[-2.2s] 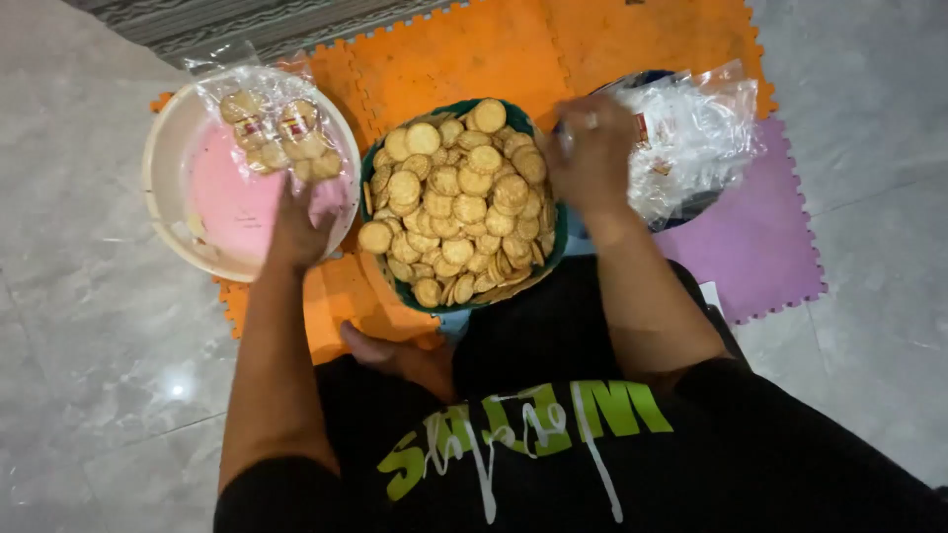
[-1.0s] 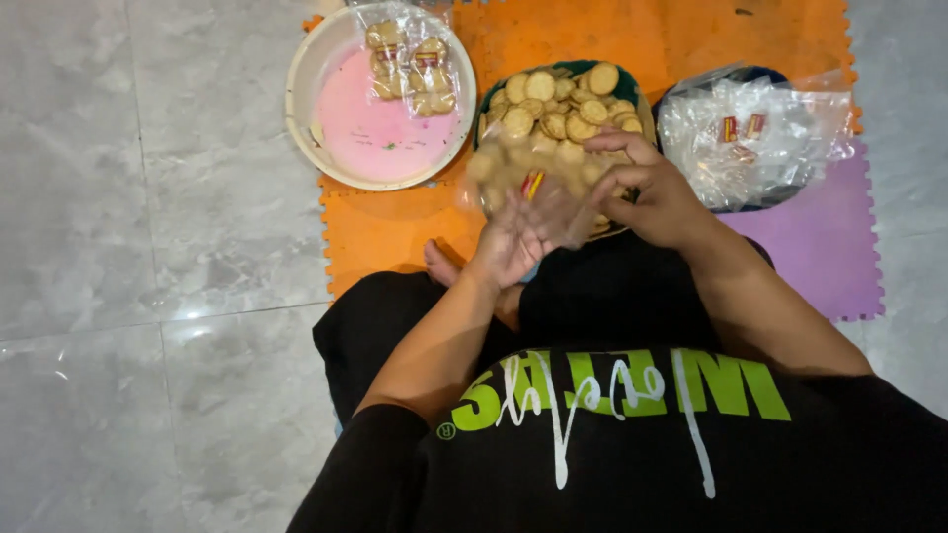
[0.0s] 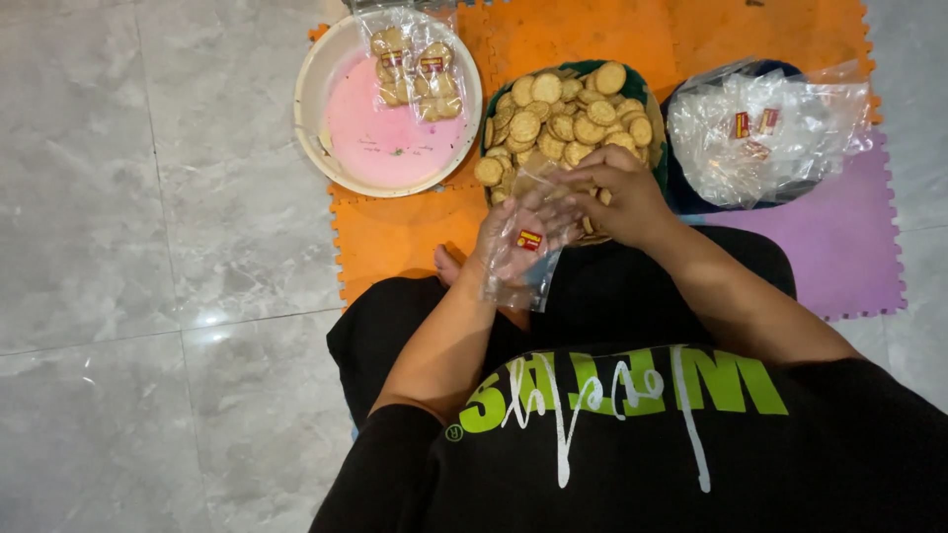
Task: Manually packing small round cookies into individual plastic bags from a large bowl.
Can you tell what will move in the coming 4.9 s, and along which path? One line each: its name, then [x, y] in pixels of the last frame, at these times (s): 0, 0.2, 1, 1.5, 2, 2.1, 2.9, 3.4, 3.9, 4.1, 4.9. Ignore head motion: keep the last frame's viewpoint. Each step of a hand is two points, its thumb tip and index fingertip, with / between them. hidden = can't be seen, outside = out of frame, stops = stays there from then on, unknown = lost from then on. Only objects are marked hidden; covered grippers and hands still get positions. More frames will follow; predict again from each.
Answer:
clear plastic bag with red label: [529, 237] [531, 240] [543, 227] [510, 205] [515, 209] [515, 211] [525, 224] [529, 230] [531, 234] [536, 237] [536, 160]
round golden cookie: hidden hidden hidden hidden hidden hidden [604, 127] [571, 158] [556, 200] [546, 223] [509, 161]
left hand: [504, 195]/[554, 176] [509, 201]/[561, 177] [531, 203]/[558, 173] [487, 189]/[527, 170] [487, 186]/[536, 174] [487, 184]/[536, 174] [499, 187]/[552, 187] [503, 193]/[558, 201] [510, 197]/[563, 212] [513, 190]/[569, 209] [513, 183]/[512, 187]
right hand: [568, 201]/[564, 178] [569, 199]/[567, 168] [579, 196]/[579, 194] [577, 149]/[580, 132] [563, 185]/[570, 164] [580, 181]/[587, 160] [619, 135]/[632, 113] [599, 178]/[591, 175] [580, 206]/[571, 184] [581, 224]/[567, 204] [587, 163]/[570, 142]

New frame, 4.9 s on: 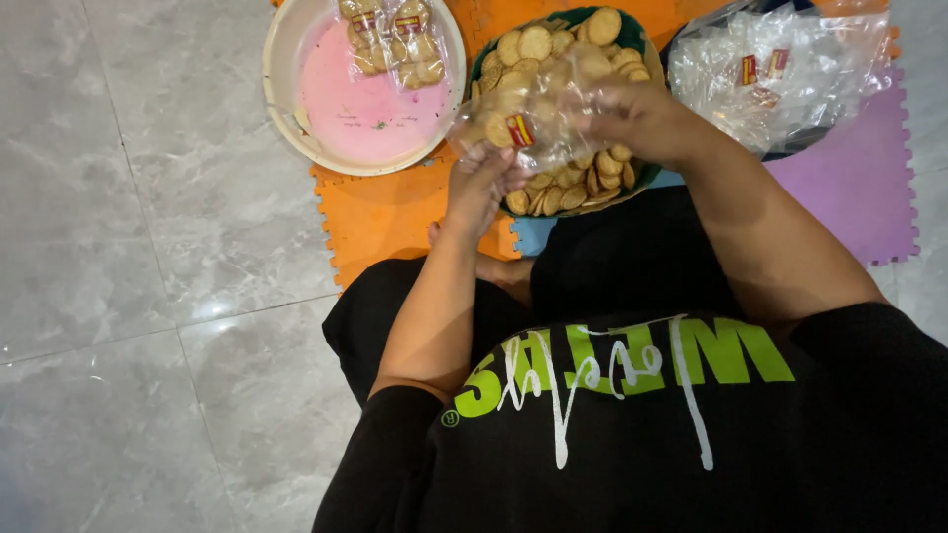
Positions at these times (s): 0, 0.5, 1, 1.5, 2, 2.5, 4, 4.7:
clear plastic bag with red label: [530, 126] [515, 105] [512, 100] [518, 101] [523, 105] [534, 116] [539, 128] [542, 131]
round golden cookie: [502, 129] [483, 117] [478, 116] [482, 118] [487, 121] [496, 125] [511, 132] [509, 130]
round golden cookie: hidden hidden hidden [643, 62] [631, 57] [627, 67] [553, 128] [537, 145]
left hand: [508, 152]/[506, 157] [480, 138]/[487, 150] [478, 136]/[485, 146] [484, 141]/[489, 136] [488, 147]/[496, 143] [497, 150]/[502, 149] [512, 160]/[517, 155] [512, 153]/[509, 160]
right hand: [584, 126]/[565, 104] [543, 203]/[536, 184] [566, 163]/[559, 153] [655, 69]/[660, 36] [661, 59]/[649, 50] [631, 78]/[642, 38] [585, 144]/[572, 103] [580, 157]/[564, 127]

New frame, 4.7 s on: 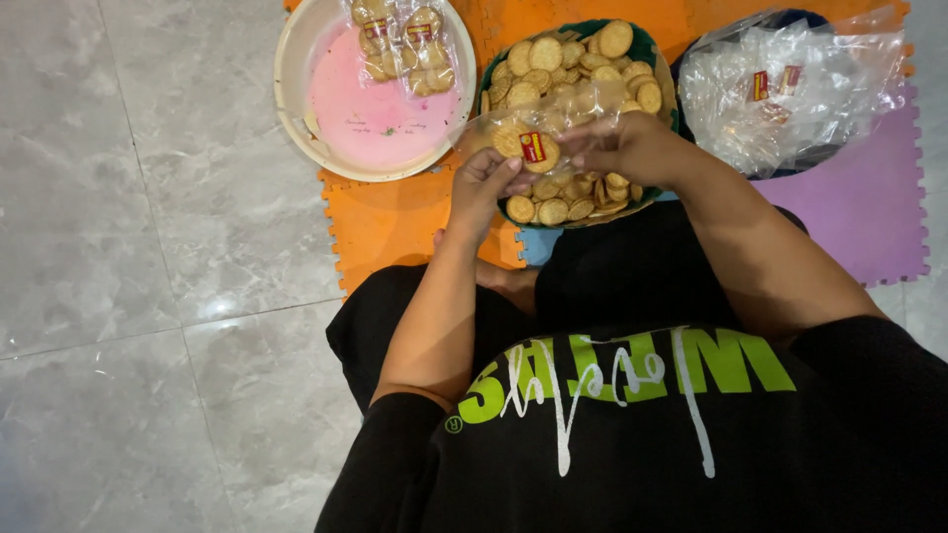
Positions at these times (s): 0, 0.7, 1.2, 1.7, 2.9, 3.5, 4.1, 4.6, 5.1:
clear plastic bag with red label: [544, 139] [546, 139] [556, 157] [548, 195] [553, 107] [553, 147] [530, 137] [537, 127] [522, 129]
round golden cookie: [511, 138] [513, 137] [528, 159] [527, 216] [497, 123] [497, 172] [478, 165] [482, 158] [466, 150]
round golden cookie: [539, 152] [538, 162] [555, 177] [556, 206] [515, 148] [519, 193] [500, 182] [503, 176] [489, 173]
left hand: [515, 161]/[511, 168] [512, 156]/[513, 151] [449, 143]/[517, 131] [552, 196]/[558, 188] [494, 156]/[503, 135] [498, 185]/[499, 164] [479, 169]/[478, 156] [481, 165]/[483, 151] [468, 163]/[470, 147]
right hand: [581, 165]/[566, 136] [586, 165]/[562, 141] [615, 174]/[586, 165] [568, 178]/[572, 170] [610, 80]/[612, 93] [602, 124]/[613, 129] [567, 208]/[567, 197] [561, 219]/[560, 210] [655, 109]/[646, 100]

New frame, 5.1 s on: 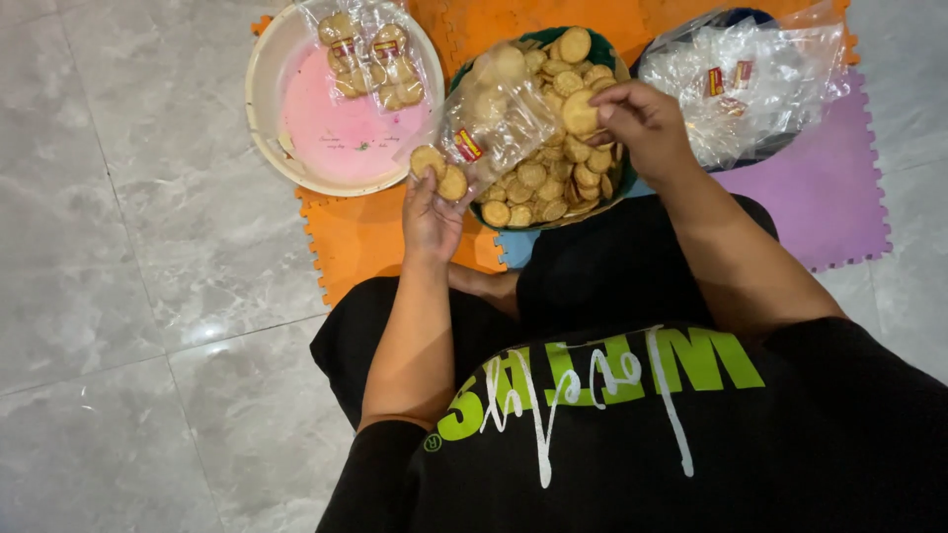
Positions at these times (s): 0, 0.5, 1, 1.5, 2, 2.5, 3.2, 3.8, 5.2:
clear plastic bag with red label: [480, 138] [493, 146] [500, 150] [503, 153] [496, 151] [502, 154] [510, 157] [512, 166] [513, 178]
round golden cookie: [427, 161] [434, 163] [438, 165] [441, 166] [434, 164] [441, 163] [453, 167] [457, 178] [458, 184]
round golden cookie: [450, 182] [456, 187] [458, 188] [461, 188] [454, 189] [459, 188] [471, 192] [475, 201] [471, 211]
round golden cookie: [584, 113] [581, 96] [587, 99] [577, 109] [577, 106] [558, 139] [554, 142] [503, 176] [494, 199]
left hand: [429, 174]/[430, 158] [436, 174]/[438, 158] [439, 174]/[440, 159] [444, 175]/[444, 156] [434, 174]/[437, 158] [440, 173]/[440, 153] [451, 168]/[456, 159] [464, 176]/[467, 166] [475, 189]/[469, 180]
right hand: [603, 112]/[595, 104] [598, 97]/[608, 74] [599, 100]/[596, 68] [593, 102]/[589, 99] [586, 111]/[598, 78] [567, 125]/[563, 123] [547, 164]/[565, 114] [558, 179]/[537, 135] [567, 206]/[549, 204]

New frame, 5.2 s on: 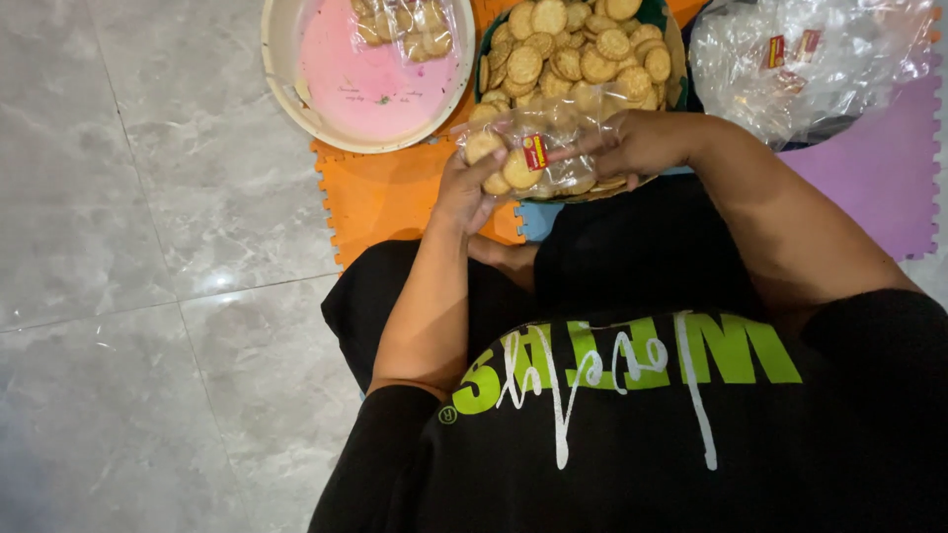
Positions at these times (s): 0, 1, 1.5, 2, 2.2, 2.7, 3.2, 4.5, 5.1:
clear plastic bag with red label: [544, 147] [523, 115] [521, 117] [525, 120] [527, 123] [532, 126] [535, 134] stops
round golden cookie: [484, 150] [463, 138] [458, 138] [461, 137] [464, 138] [470, 137] [473, 141] [486, 143] [487, 146]
round golden cookie: [496, 179] [483, 167] [480, 166] [482, 166] [485, 167] [489, 167] [490, 172] [503, 175] [502, 175]
round golden cookie: [521, 167] [504, 142] [499, 143] [502, 144] [506, 145] [510, 150] [513, 153] [526, 157] [525, 158]
round golden cookie: hidden hidden hidden [627, 72] [622, 78] [608, 87] [585, 119] [539, 130] [533, 131]
left hand: [503, 155]/[496, 146] [488, 149]/[475, 128] [485, 148]/[472, 120] [484, 152]/[477, 122] [485, 155]/[479, 125] [488, 157]/[484, 128] [501, 156]/[486, 133] [520, 154]/[507, 140] [518, 157]/[506, 140]
right hand: [599, 179]/[580, 177] [522, 191]/[507, 182] [562, 181]/[554, 167] [639, 78]/[655, 49] [630, 87]/[644, 54] [624, 97]/[634, 66] [614, 119]/[599, 114] [564, 150]/[562, 115] [565, 156]/[557, 115]

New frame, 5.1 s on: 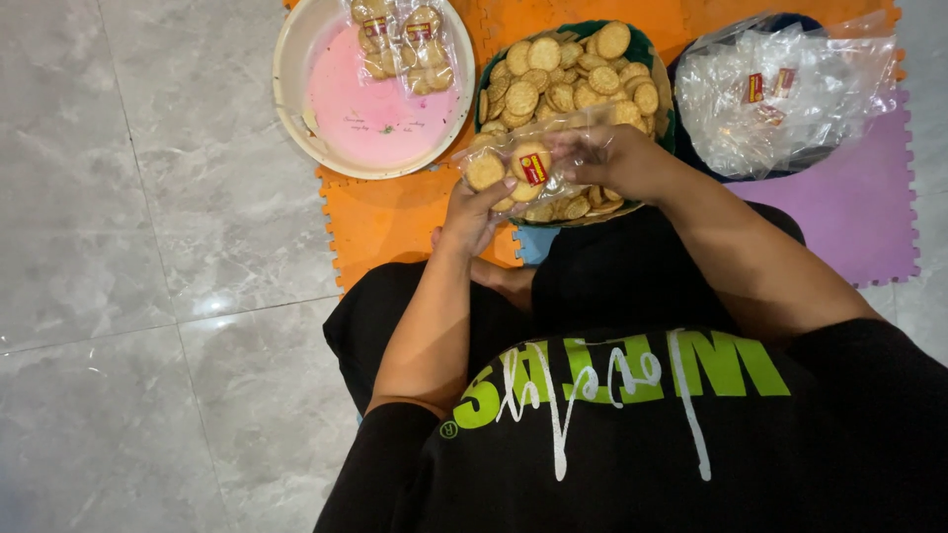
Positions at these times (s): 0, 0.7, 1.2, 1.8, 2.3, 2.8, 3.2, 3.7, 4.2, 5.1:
clear plastic bag with red label: [539, 163] [542, 161] [537, 161] [537, 162] [534, 165] [535, 164] [535, 164] [531, 159] [511, 140] [511, 141]
round golden cookie: [486, 172] [487, 170] [481, 167] [481, 168] [478, 170] [479, 169] [480, 170] [475, 169] [457, 165] [456, 166]
round golden cookie: [501, 200] [503, 200] [499, 198] [498, 199] [496, 201] [498, 200] [497, 200] [496, 198] [480, 190] [479, 191]
round golden cookie: [523, 184] [527, 183] [523, 183] [522, 184] [519, 190] [521, 189] [521, 188] [518, 183] [499, 171] [499, 173]
round golden cookie: [530, 158] [530, 157] [520, 156] [521, 158] [521, 160] [519, 158] [518, 159] [515, 154] [489, 142] [490, 145]
left hand: [516, 182]/[505, 166] [519, 182]/[508, 164] [500, 169]/[496, 163] [502, 168]/[500, 165] [504, 176]/[497, 168] [509, 174]/[499, 168] [509, 176]/[499, 165] [499, 175]/[501, 161] [478, 166]/[480, 153] [477, 168]/[475, 150]
right hand: [561, 182]/[553, 144] [562, 182]/[562, 160] [571, 178]/[560, 159] [579, 177]/[550, 146] [579, 177]/[539, 140] [573, 176]/[551, 148] [576, 174]/[538, 138] [587, 169]/[545, 143] [636, 86]/[633, 78] [647, 114]/[651, 96]

